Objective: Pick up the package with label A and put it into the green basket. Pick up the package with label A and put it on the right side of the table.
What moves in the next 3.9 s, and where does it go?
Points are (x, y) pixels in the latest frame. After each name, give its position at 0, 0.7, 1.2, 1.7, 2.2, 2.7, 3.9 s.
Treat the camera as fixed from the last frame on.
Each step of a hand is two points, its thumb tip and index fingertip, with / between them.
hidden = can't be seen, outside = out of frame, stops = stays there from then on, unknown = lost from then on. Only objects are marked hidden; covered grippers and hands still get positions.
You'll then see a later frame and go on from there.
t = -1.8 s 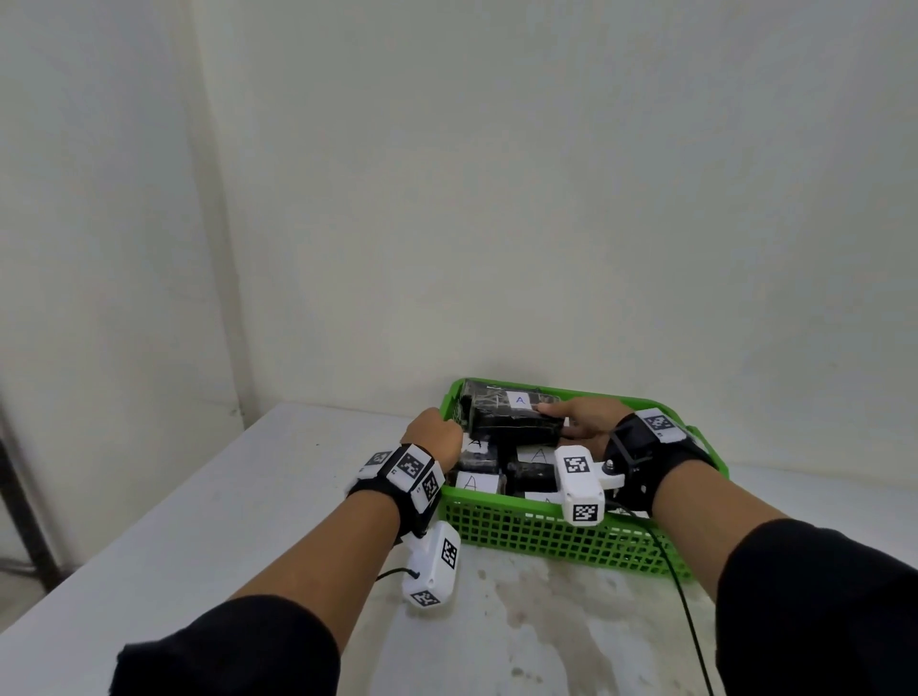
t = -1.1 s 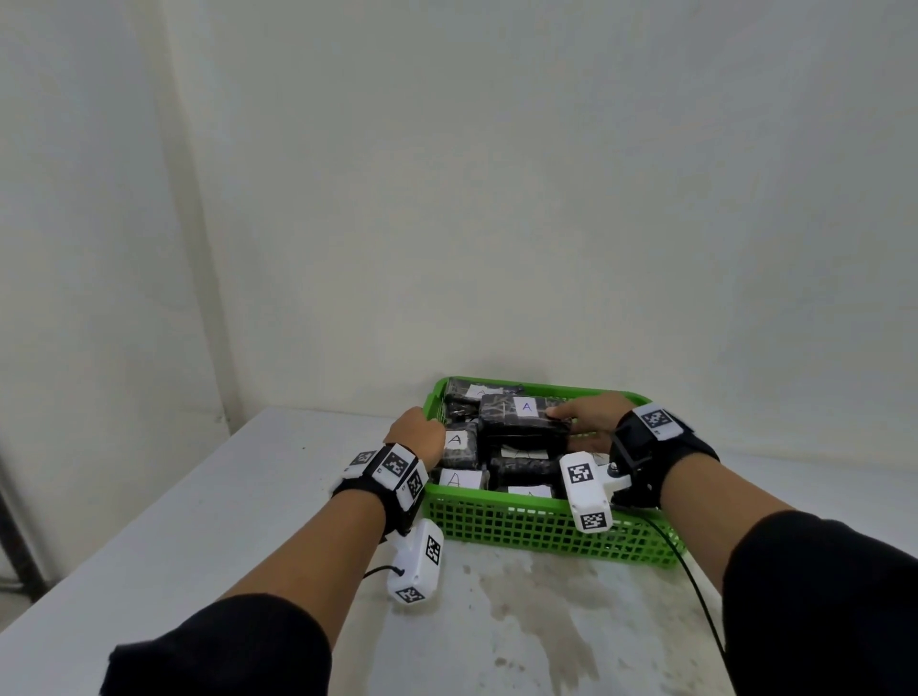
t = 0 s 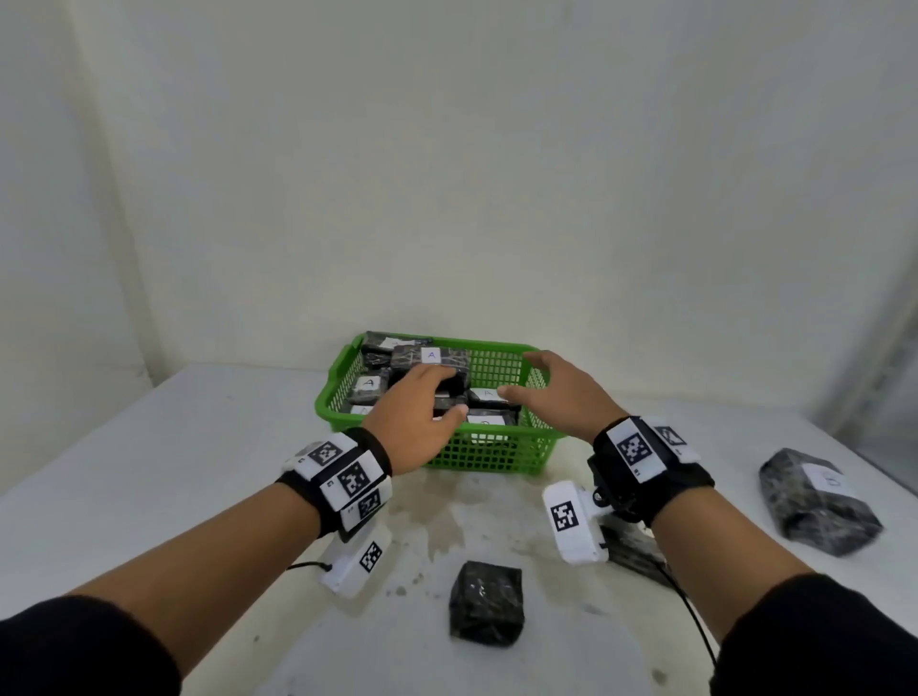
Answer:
flat black wrapped package labeled A: (635, 550) (635, 550) (641, 532) (594, 410) (466, 404) (484, 435) (489, 455)
left hand: (464, 401)/(454, 365) (635, 546)/(621, 459) (634, 566)/(623, 506) (604, 422)/(587, 403) (464, 409)/(459, 399) (467, 430)/(462, 414) (471, 446)/(464, 420)
right hand: (498, 384)/(525, 349) (628, 511)/(645, 444) (659, 568)/(657, 499) (620, 422)/(616, 410) (496, 413)/(495, 397) (495, 437)/(497, 411) (504, 446)/(501, 427)

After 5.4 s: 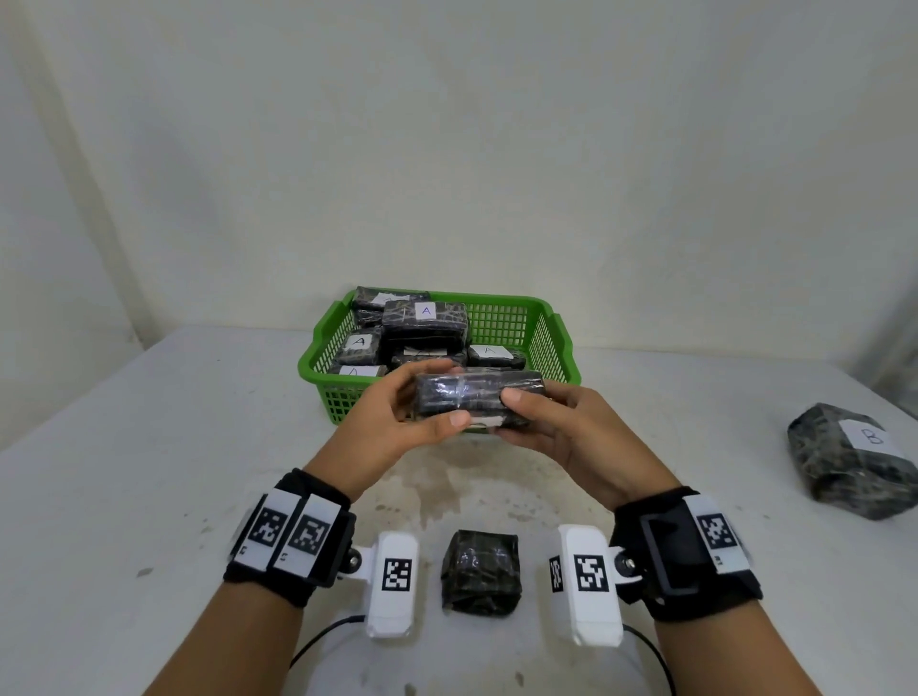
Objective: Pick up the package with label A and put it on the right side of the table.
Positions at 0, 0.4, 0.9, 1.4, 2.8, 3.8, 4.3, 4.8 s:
flat black wrapped package labeled A: (479, 396) (483, 413) (476, 410) (482, 404) (467, 392) (481, 417) (471, 405) (481, 408)
left hand: (468, 422)/(453, 371) (469, 416)/(459, 382) (458, 420)/(451, 380) (462, 439)/(450, 362) (441, 408)/(444, 363) (463, 409)/(473, 392) (464, 406)/(472, 396) (477, 453)/(454, 361)
right hand: (512, 398)/(496, 391) (502, 413)/(500, 382) (495, 421)/(496, 386) (508, 403)/(491, 395) (521, 376)/(489, 380) (489, 398)/(464, 403) (492, 410)/(485, 381) (496, 385)/(473, 396)

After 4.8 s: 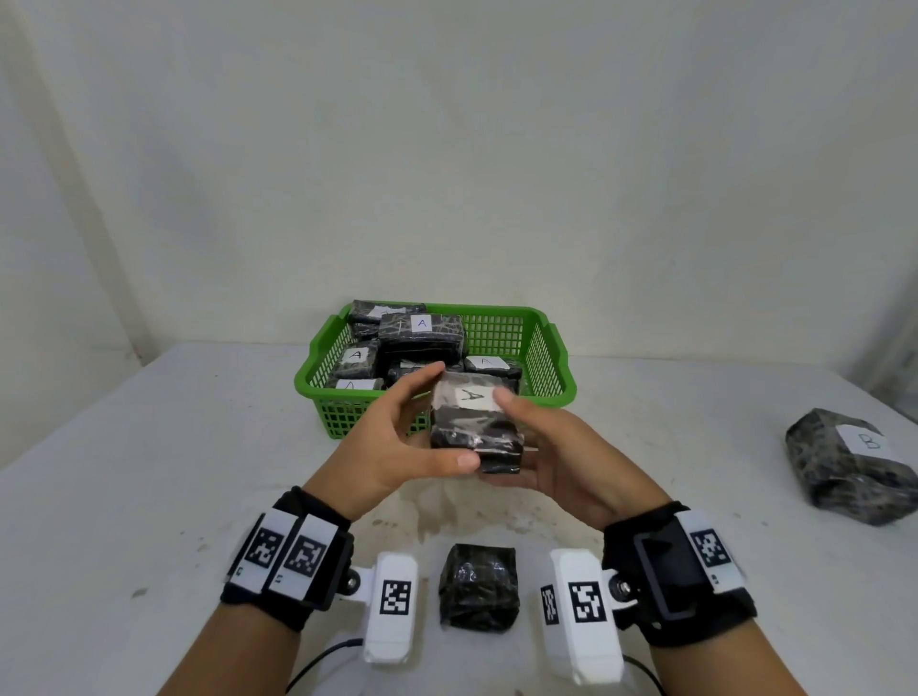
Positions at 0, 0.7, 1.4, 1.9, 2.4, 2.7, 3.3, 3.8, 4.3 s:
flat black wrapped package labeled A: (476, 420) (481, 414) (489, 419) (476, 420) (461, 391) (517, 400) (879, 447) outside outside
left hand: (472, 466)/(449, 373) (471, 450)/(463, 382) (476, 431)/(461, 388) (473, 431)/(458, 392) (418, 361)/(461, 384) (489, 367)/(502, 375) (913, 418)/(897, 445) outside outside
right hand: (490, 398)/(469, 408) (491, 400)/(467, 413) (500, 422)/(496, 380) (491, 427)/(489, 382) (505, 413)/(505, 390) (566, 391)/(551, 394) outside outside outside

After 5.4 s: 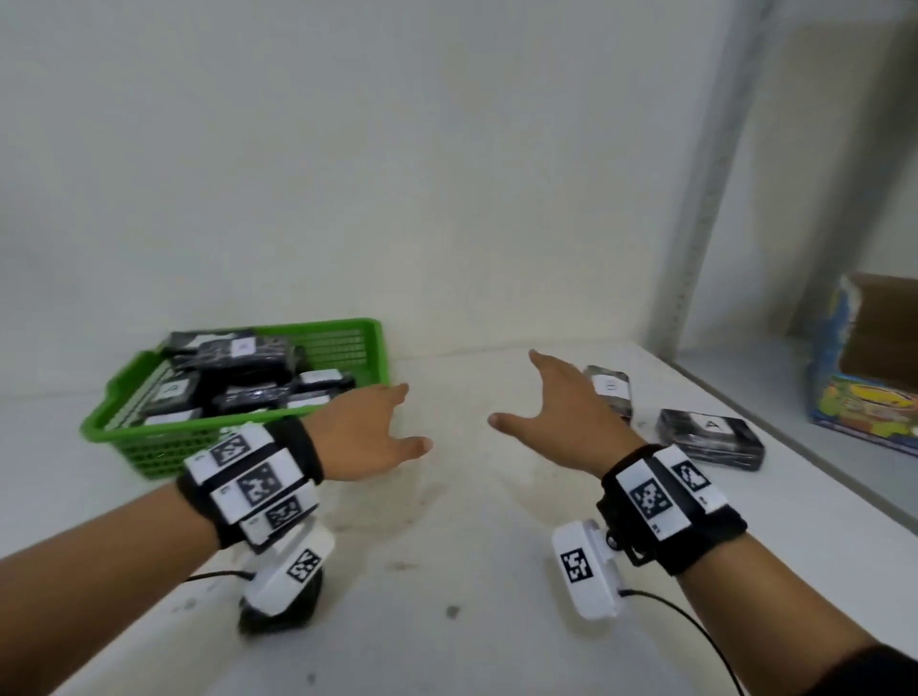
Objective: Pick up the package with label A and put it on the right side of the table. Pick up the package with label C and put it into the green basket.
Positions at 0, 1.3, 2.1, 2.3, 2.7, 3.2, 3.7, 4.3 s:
small dark package with cream label C: (280, 608) (273, 495) (280, 466) (275, 464) (277, 463) (278, 465) (275, 461) (268, 459)
left hand: (441, 436)/(415, 382) (266, 517)/(273, 477) (259, 471)/(271, 441) (256, 468)/(266, 438) (258, 471)/(269, 438) (262, 480)/(269, 437) (262, 500)/(261, 440) (255, 497)/(253, 438)
right hand: (494, 411)/(540, 347) (282, 510)/(288, 473) (274, 462)/(283, 443) (286, 465)/(291, 442) (277, 464)/(287, 441) (272, 468)/(287, 438) (285, 460)/(290, 446) (280, 460)/(287, 444)

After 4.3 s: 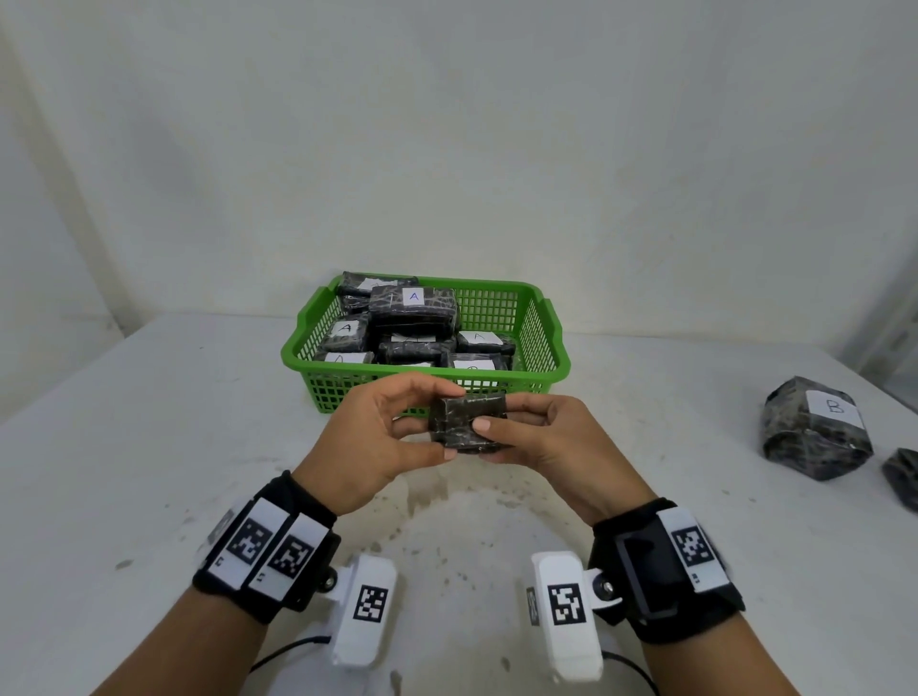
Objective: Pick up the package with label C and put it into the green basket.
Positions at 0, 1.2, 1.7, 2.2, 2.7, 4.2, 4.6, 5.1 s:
small dark package with cream label C: (469, 423) (469, 398) (465, 422) (467, 417) (467, 401) (476, 418) (465, 406) (463, 419)
left hand: (453, 460)/(458, 399) (460, 439)/(453, 367) (452, 440)/(458, 400) (450, 436)/(455, 396) (459, 435)/(456, 365) (465, 431)/(467, 372) (458, 433)/(454, 381) (465, 442)/(460, 394)
right hand: (478, 426)/(477, 409) (484, 423)/(491, 384) (470, 429)/(467, 400) (480, 425)/(477, 395) (479, 426)/(488, 368) (474, 425)/(498, 387) (486, 389)/(466, 390) (464, 409)/(460, 403)

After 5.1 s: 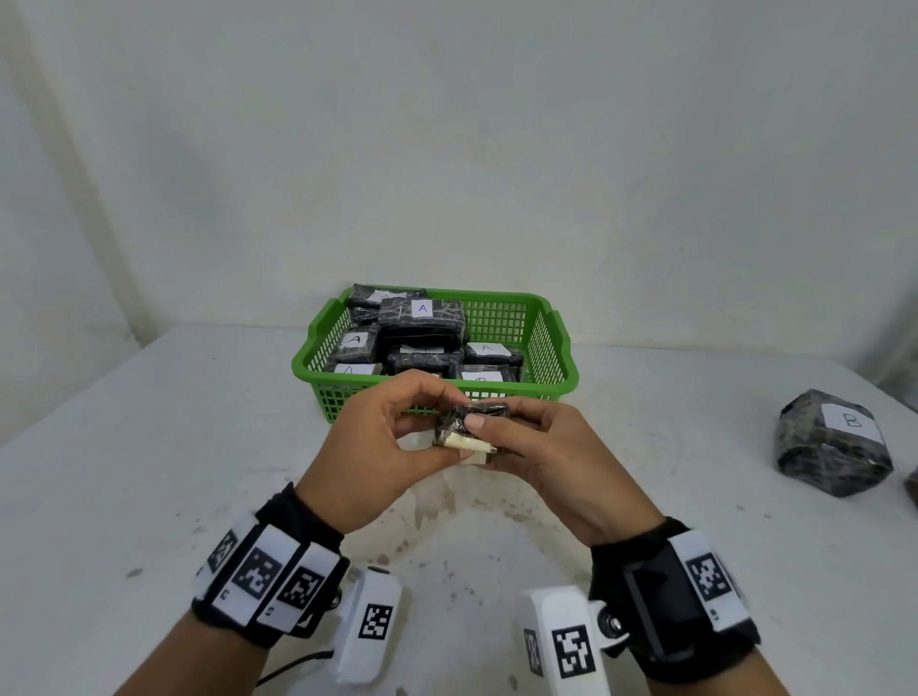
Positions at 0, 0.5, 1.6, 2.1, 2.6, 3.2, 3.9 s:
small dark package with cream label C: (470, 431) (466, 435) (473, 420) (470, 415) (475, 411) (459, 399) (420, 335)
left hand: (472, 454)/(467, 406) (469, 455)/(464, 412) (471, 458)/(468, 388) (454, 441)/(462, 393) (467, 429)/(461, 362) (440, 395)/(431, 380) (411, 323)/(403, 319)
right hand: (471, 421)/(467, 415) (467, 437)/(465, 415) (482, 415)/(464, 401) (466, 428)/(472, 394) (496, 427)/(485, 409) (469, 389)/(472, 387) (430, 322)/(437, 334)

